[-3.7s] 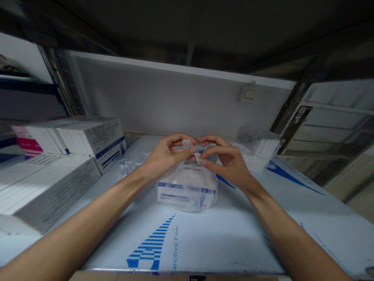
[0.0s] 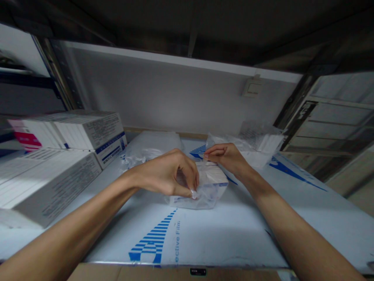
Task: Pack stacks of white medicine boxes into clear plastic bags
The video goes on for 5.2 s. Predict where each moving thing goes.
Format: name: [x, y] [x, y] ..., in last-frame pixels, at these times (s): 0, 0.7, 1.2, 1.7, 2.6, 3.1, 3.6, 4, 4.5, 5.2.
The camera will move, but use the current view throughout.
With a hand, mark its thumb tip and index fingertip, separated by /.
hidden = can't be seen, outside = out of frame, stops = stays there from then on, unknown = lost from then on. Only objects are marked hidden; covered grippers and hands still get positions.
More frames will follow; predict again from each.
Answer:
stack of white medicine boxes with blue stripe: [202, 186] [204, 186] [194, 187] [240, 178] [249, 136] stops
clear plastic bag: [202, 185] [203, 186] [194, 185] [237, 173] [249, 136] stops
left hand: [197, 196]/[197, 201] [198, 200]/[196, 202] [199, 147]/[194, 164] [198, 138]/[198, 145] [215, 165]/[222, 149] [158, 152]/[165, 147] [156, 151]/[161, 149] [155, 151]/[160, 149] [153, 150]/[159, 151] [166, 150]/[174, 144]
right hand: [203, 157]/[204, 155] [204, 160]/[203, 158] [204, 192]/[190, 162] [241, 171]/[240, 149] [227, 124]/[229, 114] [191, 150]/[186, 148] [190, 159]/[185, 156] [190, 159]/[185, 157] [190, 159]/[185, 157] [184, 159]/[180, 146]

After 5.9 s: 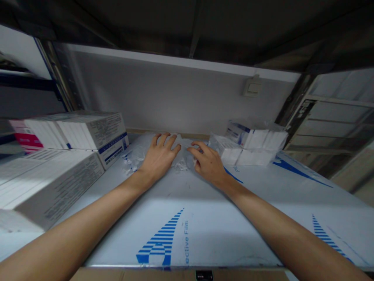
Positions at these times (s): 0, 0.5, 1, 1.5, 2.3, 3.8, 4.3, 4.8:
clear plastic bag: [179, 150] [181, 149] [183, 149] [183, 148] [183, 150] [185, 150] [185, 152] [186, 154]
left hand: [173, 151]/[178, 147] [172, 153]/[177, 152] [170, 153]/[177, 151] [167, 150]/[174, 148] [164, 152]/[172, 152] [162, 148]/[177, 135] [168, 147]/[171, 147] [167, 148]/[169, 150]
right hand: [198, 158]/[187, 152] [194, 152]/[190, 152] [200, 154]/[190, 147] [200, 154]/[193, 151] [199, 156]/[195, 154] [205, 158]/[198, 142] [203, 152]/[198, 149] [203, 151]/[199, 152]

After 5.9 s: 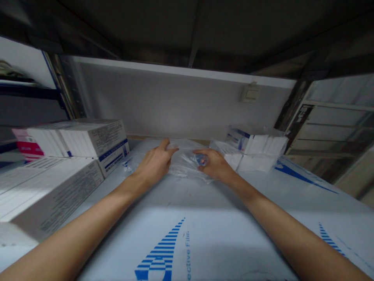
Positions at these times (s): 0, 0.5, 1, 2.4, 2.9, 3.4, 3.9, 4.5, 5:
clear plastic bag: [187, 160] [196, 189] [198, 187] [208, 206] stops
stack of white medicine boxes: [53, 195] [53, 195] [53, 195] [53, 195] [53, 195] [64, 201] [146, 174] [218, 165] [220, 179]
left hand: [168, 156]/[176, 150] [173, 200]/[184, 179] [186, 201]/[186, 184] [188, 200]/[194, 178] [14, 211]/[13, 187] [20, 244]/[44, 207] [77, 225]/[74, 173] [179, 186]/[178, 118] [200, 193]/[208, 141]
right hand: [202, 166]/[193, 153] [214, 193]/[203, 177] [209, 189]/[201, 180] [193, 182]/[188, 174] [106, 196]/[98, 185] [110, 175]/[77, 160] [184, 189]/[168, 136] [233, 195]/[227, 155] [236, 205]/[225, 170]

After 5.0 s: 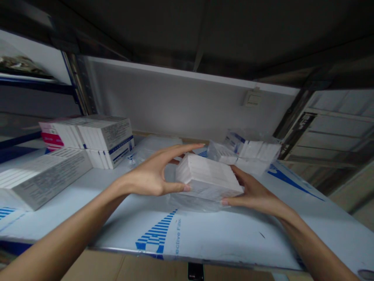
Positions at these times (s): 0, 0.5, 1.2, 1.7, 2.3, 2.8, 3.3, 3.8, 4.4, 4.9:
clear plastic bag: [196, 201] [196, 201] [204, 198] [204, 196] [205, 175] [203, 171] [203, 172] [203, 175] stops
stack of white medicine boxes: [209, 179] [204, 186] stops
left hand: [190, 189]/[201, 146] [178, 197]/[183, 168] [168, 199]/[180, 200] [168, 207]/[171, 206] [176, 157]/[180, 159] [185, 144]/[179, 152] [207, 156]/[211, 141] [217, 148]/[211, 161] [211, 157]/[211, 155] [199, 154]/[208, 157]
right hand: [222, 201]/[217, 171] [227, 205]/[216, 182] [235, 181]/[234, 181] [232, 183]/[232, 181] [240, 152]/[243, 147] [230, 129]/[237, 127] [211, 130]/[213, 132] [208, 151]/[213, 149] [205, 159]/[214, 154] [205, 159]/[202, 152]

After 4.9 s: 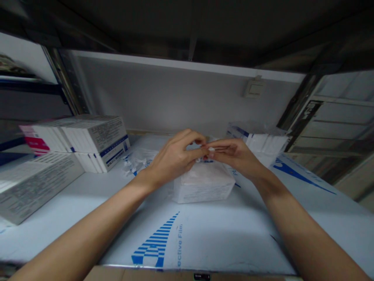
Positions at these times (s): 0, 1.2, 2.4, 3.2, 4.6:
clear plastic bag: [204, 177] [203, 181] [235, 138] [231, 140] [231, 140]
stack of white medicine boxes: [204, 183] [204, 182] [237, 140] [232, 142] [232, 142]
left hand: [199, 151]/[210, 154] [198, 151]/[194, 162] [224, 156]/[222, 140] [164, 156]/[170, 146] [161, 145]/[163, 144]
right hand: [206, 156]/[202, 148] [209, 187]/[196, 166] [219, 126]/[225, 121] [194, 157]/[190, 155] [193, 158]/[190, 156]

